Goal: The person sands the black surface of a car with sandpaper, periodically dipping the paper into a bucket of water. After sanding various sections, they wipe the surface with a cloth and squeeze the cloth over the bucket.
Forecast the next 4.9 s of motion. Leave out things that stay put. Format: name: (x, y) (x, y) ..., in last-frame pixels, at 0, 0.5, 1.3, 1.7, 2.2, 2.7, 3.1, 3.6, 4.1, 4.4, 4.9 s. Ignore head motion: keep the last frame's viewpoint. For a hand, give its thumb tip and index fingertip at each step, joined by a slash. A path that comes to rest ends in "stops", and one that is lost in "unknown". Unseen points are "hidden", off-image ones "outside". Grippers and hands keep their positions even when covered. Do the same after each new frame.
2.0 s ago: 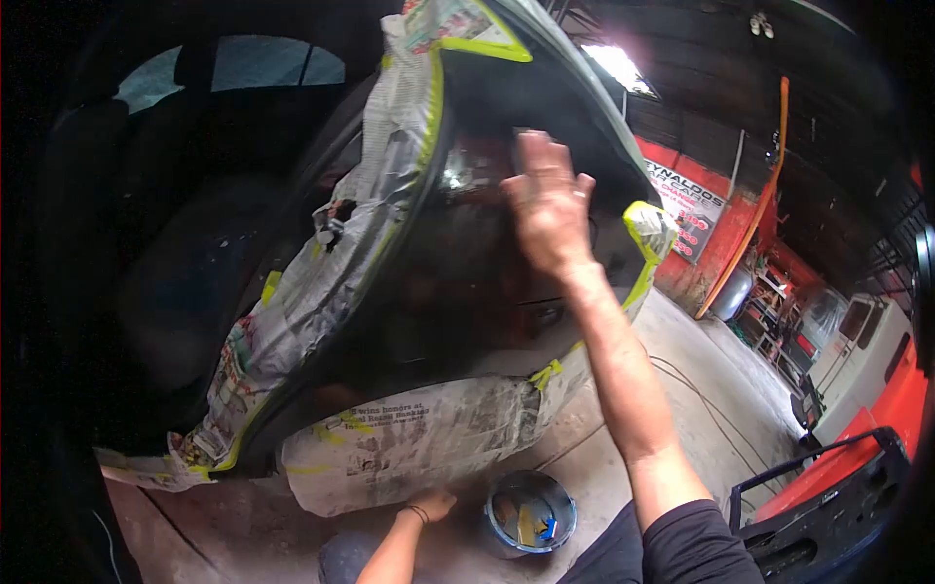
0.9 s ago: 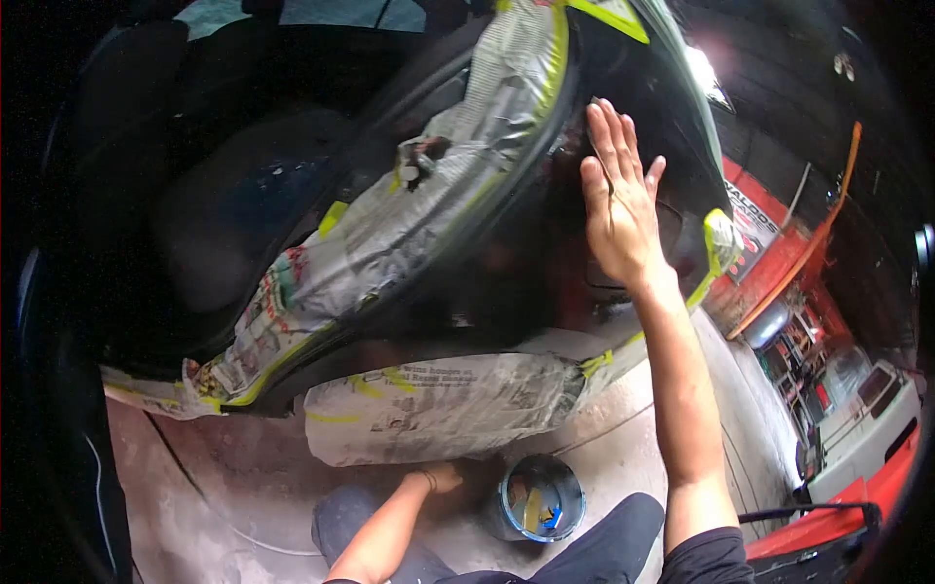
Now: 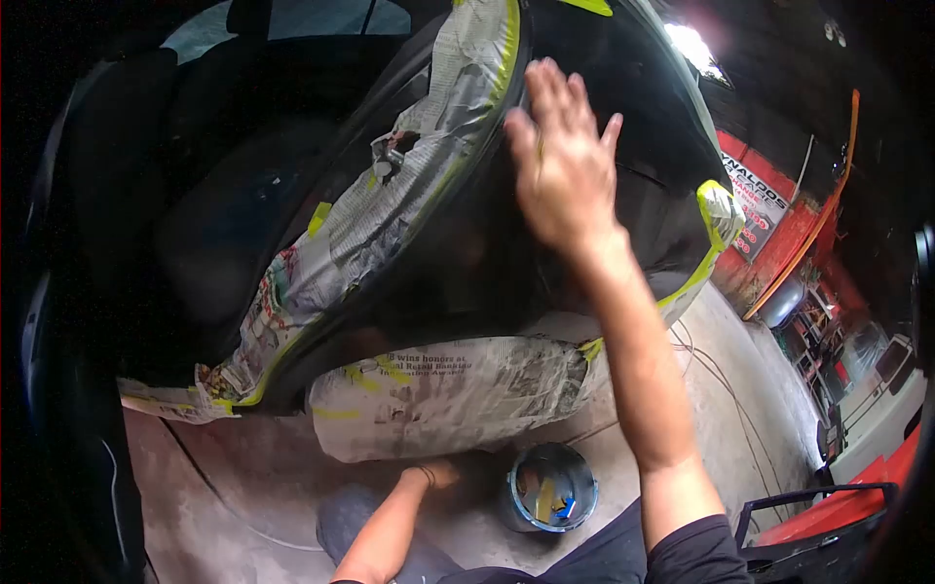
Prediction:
small gray sandpaper piece: hidden hidden (645, 185) (687, 210) (695, 215) (704, 249) (678, 238) (686, 201) (679, 218) (669, 271) (685, 276)
left hand: (462, 478)/(452, 474) (460, 474)/(453, 472) (554, 413)/(560, 394) (635, 131)/(649, 98) (617, 144)/(647, 105) (632, 164)/(657, 119) (633, 147)/(655, 110) (621, 113)/(625, 77) (617, 109)/(629, 85) stops
right hand: (514, 116)/(541, 66) (595, 187)/(622, 150) (630, 197)/(657, 165) (679, 211)/(694, 201) (685, 225)/(699, 204) (688, 245)/(703, 233) (655, 253)/(682, 229) (667, 222)/(684, 196) (659, 228)/(685, 207) (660, 277)/(679, 261) (677, 276)/(689, 265)

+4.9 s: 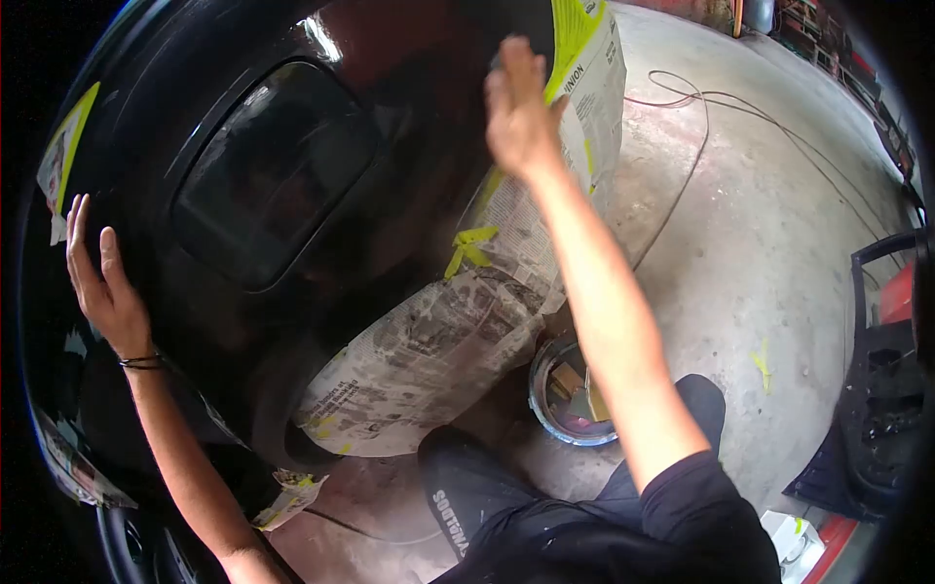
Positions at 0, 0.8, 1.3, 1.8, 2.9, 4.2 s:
small gray sandpaper piece: (503, 70) (442, 187) (378, 160) (290, 130) (157, 295) (548, 395)
left hand: (102, 228)/(83, 195) (103, 229)/(85, 196) (102, 238)/(81, 208) (99, 247)/(76, 215) (82, 301)/(63, 263) (266, 403)/(210, 400)
right hand: (481, 86)/(502, 49) (429, 202)/(460, 146) (373, 242)/(383, 177) (252, 196)/(246, 128) (168, 326)/(138, 274) (550, 408)/(542, 373)

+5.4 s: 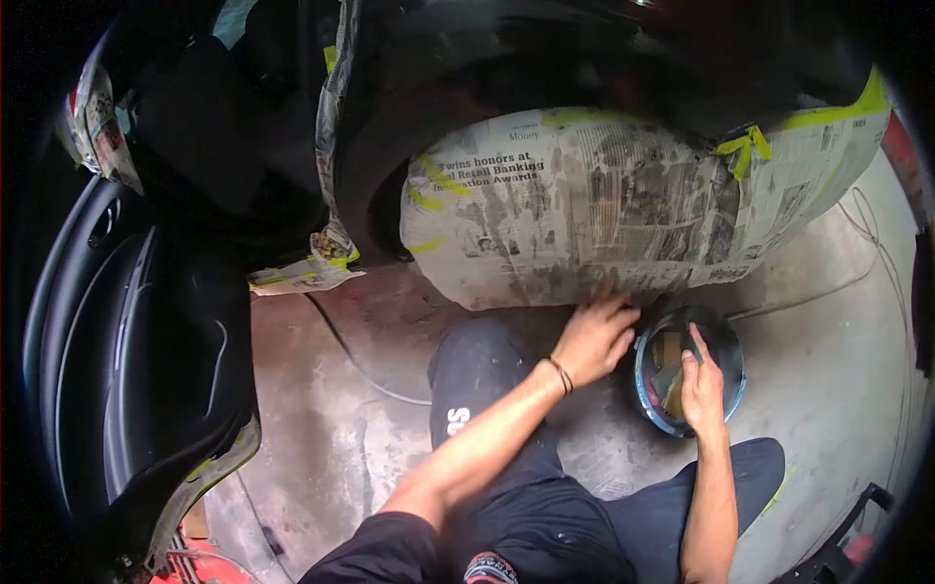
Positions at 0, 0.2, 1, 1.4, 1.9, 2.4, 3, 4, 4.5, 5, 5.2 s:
pink cloth: (653, 394) hidden hidden hidden (685, 391) (699, 374) (719, 346) (584, 362) (604, 352) (580, 380) (559, 369)
left hand: (631, 337)/(636, 313) (666, 386)/(666, 342) (665, 362)/(699, 337) (671, 360)/(677, 343) (687, 371)/(688, 362) (656, 377)/(666, 356) (707, 345)/(722, 337) (575, 354)/(577, 344) (585, 357)/(606, 331) (569, 374)/(567, 369) (550, 383)/(548, 367)
right hand: (693, 351)/(694, 327) (704, 350)/(695, 337) (678, 353)/(685, 343) (648, 387)/(656, 372) (701, 393)/(695, 378) (649, 374)/(650, 360) (732, 375)/(736, 336) (580, 377)/(587, 369) (594, 359)/(593, 365) (576, 389)/(585, 389) (563, 380)/(570, 369)

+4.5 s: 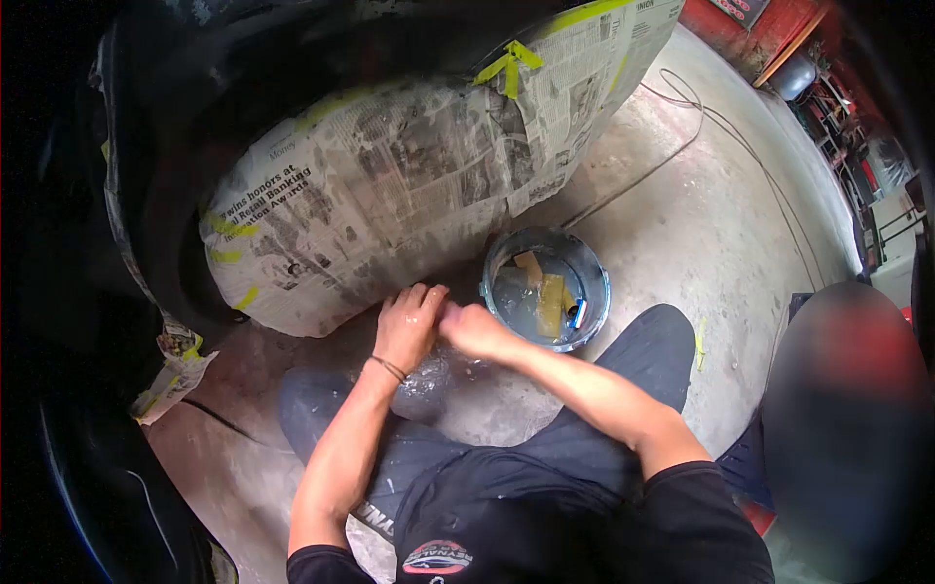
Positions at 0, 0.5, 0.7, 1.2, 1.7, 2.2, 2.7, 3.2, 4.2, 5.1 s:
pink cloth: (447, 314) (442, 349) (418, 349) (451, 346) (461, 347) (470, 349) (429, 344) (433, 327) (535, 274) hidden
left hand: (435, 327)/(442, 294) (432, 349)/(428, 345) (421, 366)/(413, 352) (451, 320)/(452, 300) (422, 352)/(412, 343) (456, 332)/(470, 301) (422, 349)/(412, 347) (444, 337)/(438, 331) (479, 276)/(490, 283) unknown
right hand: (445, 324)/(448, 330) (445, 359)/(454, 355) (430, 358)/(431, 344) (437, 347)/(473, 353) (428, 344)/(431, 330) (450, 347)/(460, 360) (439, 347)/(444, 341) (444, 327)/(439, 310) (563, 292)/(550, 284) (827, 186)/(796, 172)

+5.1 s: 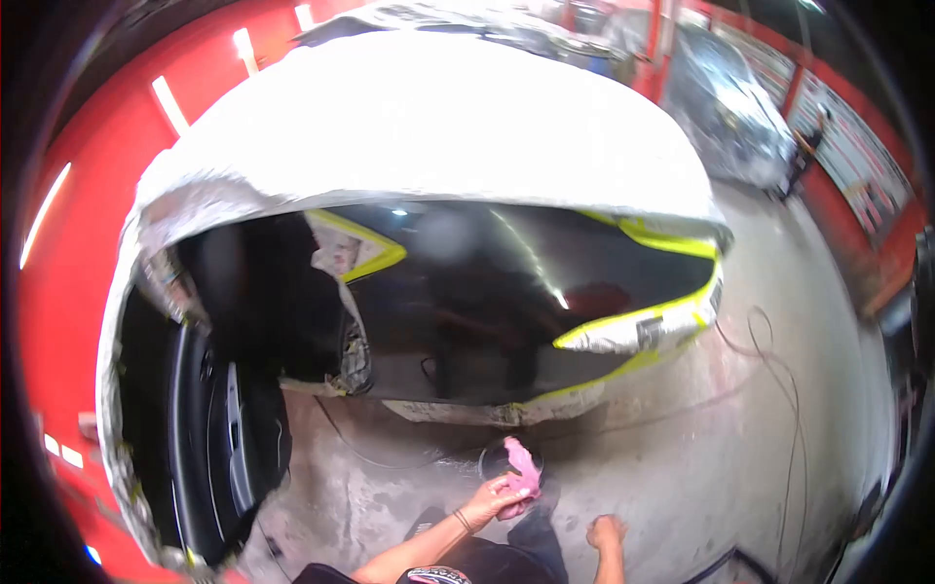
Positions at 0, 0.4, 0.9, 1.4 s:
pink cloth: (519, 479) (552, 503) (519, 564) (647, 516)
left hand: (524, 492)/(525, 486) (535, 516)/(534, 491) (525, 549)/(517, 524) (675, 526)/(673, 511)
right hand: (580, 513)/(582, 500) (564, 481)/(553, 478) (488, 557)/(449, 565) (674, 508)/(643, 507)

